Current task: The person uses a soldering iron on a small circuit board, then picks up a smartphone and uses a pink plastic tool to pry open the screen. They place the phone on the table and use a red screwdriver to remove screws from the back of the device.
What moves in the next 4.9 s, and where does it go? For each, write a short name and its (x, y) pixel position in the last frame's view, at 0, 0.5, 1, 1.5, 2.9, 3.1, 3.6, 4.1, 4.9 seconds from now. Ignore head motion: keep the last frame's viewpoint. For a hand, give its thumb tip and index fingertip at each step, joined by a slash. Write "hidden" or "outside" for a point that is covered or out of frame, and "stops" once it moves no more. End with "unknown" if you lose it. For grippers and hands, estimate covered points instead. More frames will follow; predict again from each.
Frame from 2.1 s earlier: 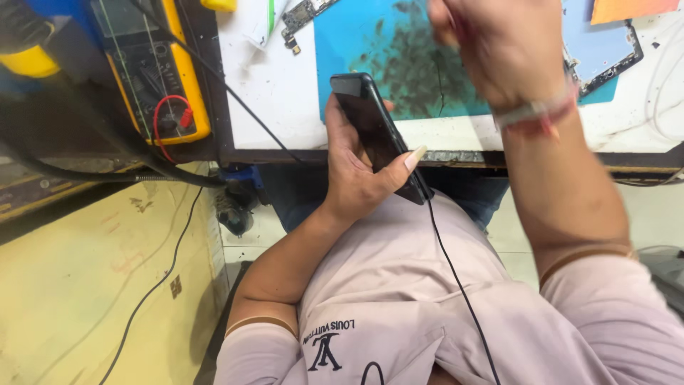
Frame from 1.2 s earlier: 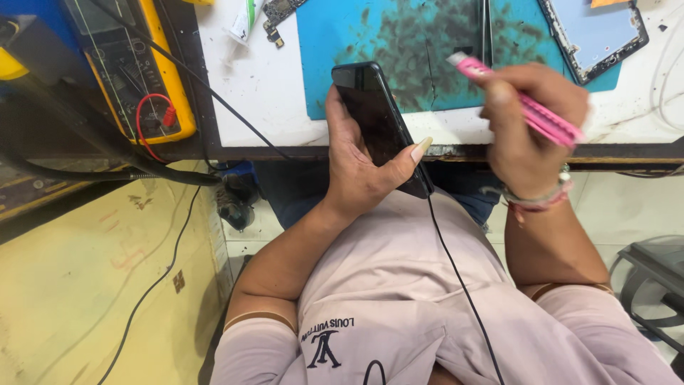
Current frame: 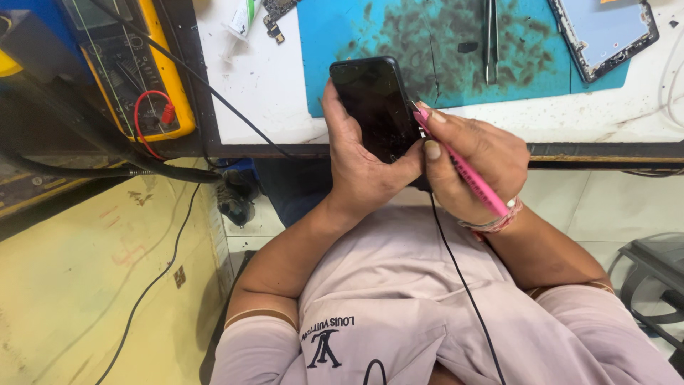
black smartphone: (381, 118) (372, 117) (379, 123) (383, 128) (425, 163) (429, 165) (426, 184) (429, 199) (447, 215)
pink utility knife: (462, 165) (435, 173) (469, 172) (561, 181) hidden hidden hidden hidden hidden
left hand: (429, 143)/(355, 73) (423, 142)/(338, 76) (428, 152)/(349, 72) (427, 155)/(364, 72) (438, 206)/(404, 100) (438, 208)/(408, 103) (434, 222)/(434, 118) (426, 235)/(445, 141) (434, 256)/(446, 140)
right hand: (429, 136)/(431, 112) (420, 140)/(416, 122) (430, 146)/(432, 123) (492, 111)/(489, 121) (477, 135)/(475, 114) (481, 142)/(491, 115) (478, 163)/(496, 127) (470, 168)/(482, 144) (479, 142)/(485, 126)

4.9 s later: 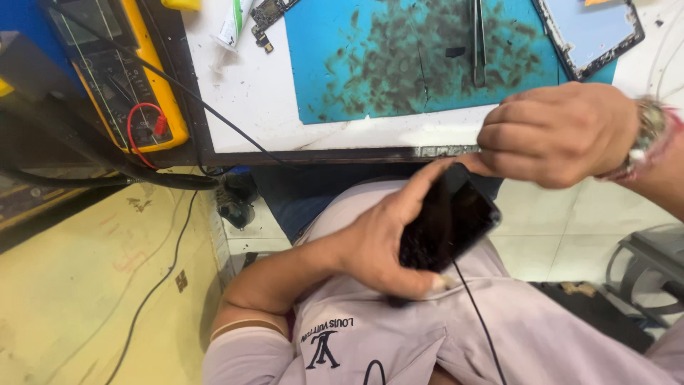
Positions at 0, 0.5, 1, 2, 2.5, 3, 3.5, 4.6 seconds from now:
black smartphone: (445, 227) (403, 194) (365, 157) (385, 114) (393, 130) (393, 113) (375, 119) (376, 92)
dark blue phone back cover: hidden hidden hidden (387, 112) (395, 129) (398, 108) (415, 92) outside
left hand: (431, 268)/(444, 152) (414, 233)/(404, 120) (375, 188)/(340, 64) (412, 145)/(424, 81) (393, 161)/(427, 94) (327, 113)/(415, 62) (334, 88)/(389, 65) (319, 76)/(392, 30)

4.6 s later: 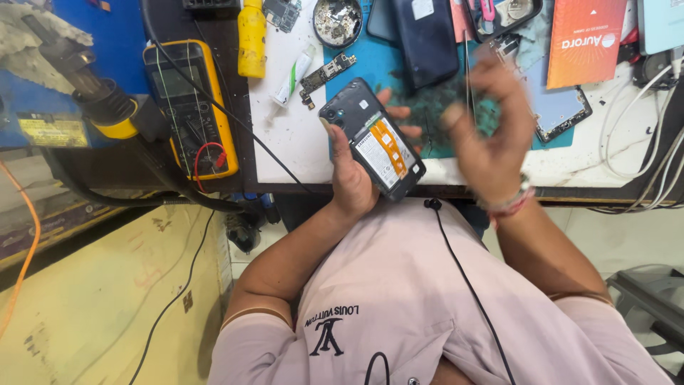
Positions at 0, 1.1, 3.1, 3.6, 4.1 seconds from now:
black smartphone: (373, 139) (395, 128) stops
left hand: (327, 127)/(385, 91) (388, 159)/(379, 98) (364, 200)/(370, 177) (382, 179)/(384, 160) (377, 200)/(380, 167)
right hand: (441, 117)/(461, 82) (445, 122)/(460, 97) unknown

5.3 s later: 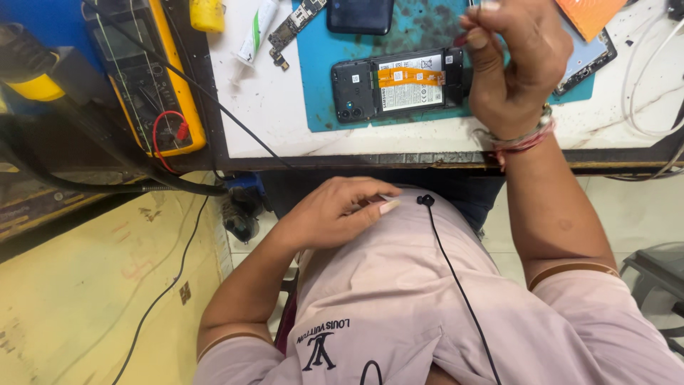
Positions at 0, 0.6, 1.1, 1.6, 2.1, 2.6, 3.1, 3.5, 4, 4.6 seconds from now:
black smartphone: (398, 84) (398, 84) (398, 84) (405, 78) (404, 79) (404, 78) (406, 82) (406, 80) (412, 83) (412, 79)
red precision screwdriver: (466, 36) (456, 36) (460, 28) (466, 21) (470, 19) (474, 10) (464, 39) (483, 38) (479, 33) (476, 17)
right hand: (465, 27)/(485, 14) (461, 16)/outside (453, 23)/outside (479, 14)/outside (490, 19)/outside (473, 17)/outside (467, 40)/(475, 20) (496, 40)/(507, 11) (489, 36)/(498, 4) (481, 30)/(486, 2)

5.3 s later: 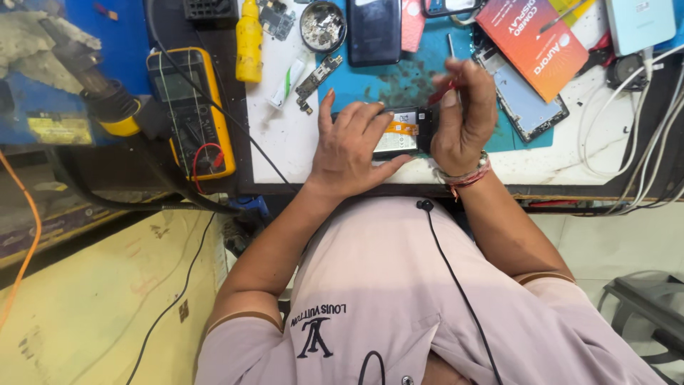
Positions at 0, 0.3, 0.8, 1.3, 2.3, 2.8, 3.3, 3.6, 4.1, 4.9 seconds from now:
black smartphone: (389, 133) (384, 130) (372, 131) stops
red precision screwdriver: (444, 89) (452, 94) (454, 95) (433, 100) (424, 103) (434, 98) (442, 88) stops
left hand: (406, 157)/(387, 115) (407, 134)/(397, 111) (403, 130)/(396, 123) (403, 130)/(396, 123) (401, 129)/(395, 121) (364, 78)/(342, 51) unknown
right hand: (446, 91)/(461, 62) (465, 96)/(492, 70) (466, 99)/(491, 75) (439, 98)/(444, 86) (427, 99)/(430, 91) (426, 101)/(433, 90) (439, 94)/(441, 82) (432, 99)/(439, 84) (440, 97)/(443, 82) (447, 95)/(444, 78)

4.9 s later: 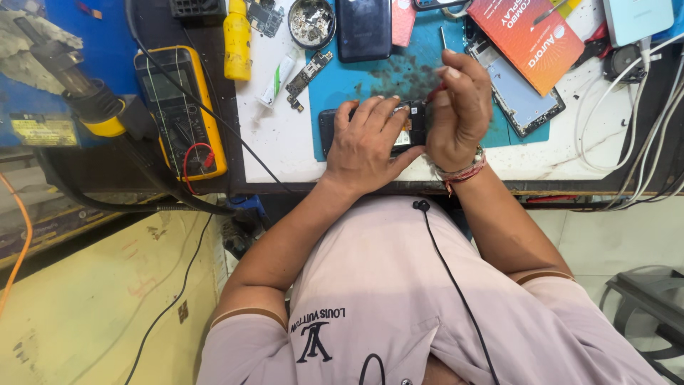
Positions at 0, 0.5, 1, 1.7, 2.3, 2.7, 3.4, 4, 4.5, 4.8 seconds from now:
red precision screwdriver: (440, 86) (417, 85) (423, 71) (481, 79) (479, 90) (473, 95) (441, 115) (430, 109) (452, 103) (450, 105)
left hand: (421, 151)/(403, 110) (421, 151)/(402, 110) (422, 151)/(401, 110) (383, 78)/(368, 53) unknown
right hand: (450, 92)/(448, 74) (445, 72)/(451, 54) (418, 75)/(431, 44) (472, 85)/(527, 54) (467, 96)/(521, 69) (462, 103)/(507, 76) (431, 119)/(455, 105) (440, 115)/(440, 107) (460, 105)/(482, 84) (460, 105)/(482, 85)

